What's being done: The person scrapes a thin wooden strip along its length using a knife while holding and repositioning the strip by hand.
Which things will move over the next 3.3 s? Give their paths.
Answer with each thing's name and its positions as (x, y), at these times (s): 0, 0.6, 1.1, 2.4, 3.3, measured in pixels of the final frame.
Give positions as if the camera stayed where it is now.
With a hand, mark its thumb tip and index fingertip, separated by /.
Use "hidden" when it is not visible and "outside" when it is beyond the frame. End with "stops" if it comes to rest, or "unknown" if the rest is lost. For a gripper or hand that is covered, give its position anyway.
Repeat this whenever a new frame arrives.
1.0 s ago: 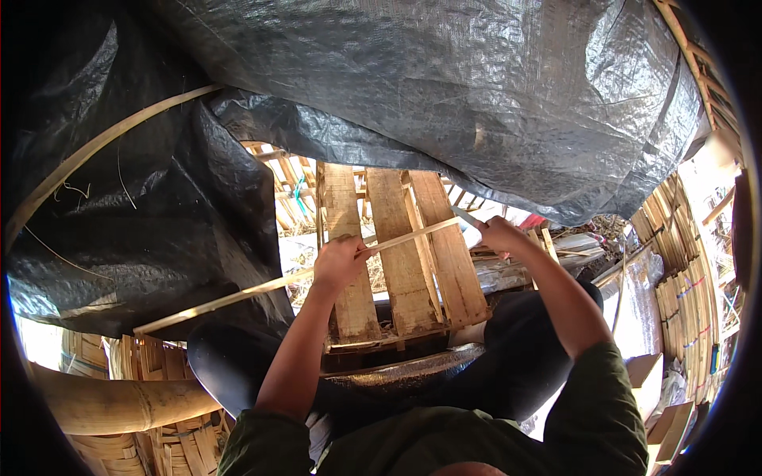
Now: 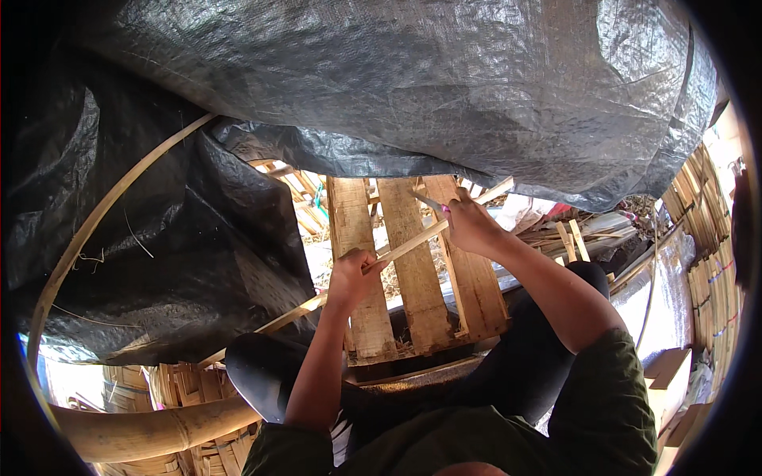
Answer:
thin wooden strip: (381, 261) (362, 277) (356, 281) (364, 271) (373, 259)
small knife: (433, 205) (428, 221) (428, 219) (437, 215) (424, 219)
left hand: (384, 265)/(370, 267) (359, 291)/(354, 279) (349, 293)/(341, 285) (363, 273)/(358, 270) (375, 264)/(372, 259)
right hand: (449, 214)/(458, 216) (452, 236)/(447, 232) (449, 232)/(449, 230) (447, 221)/(452, 221) (441, 234)/(439, 229)

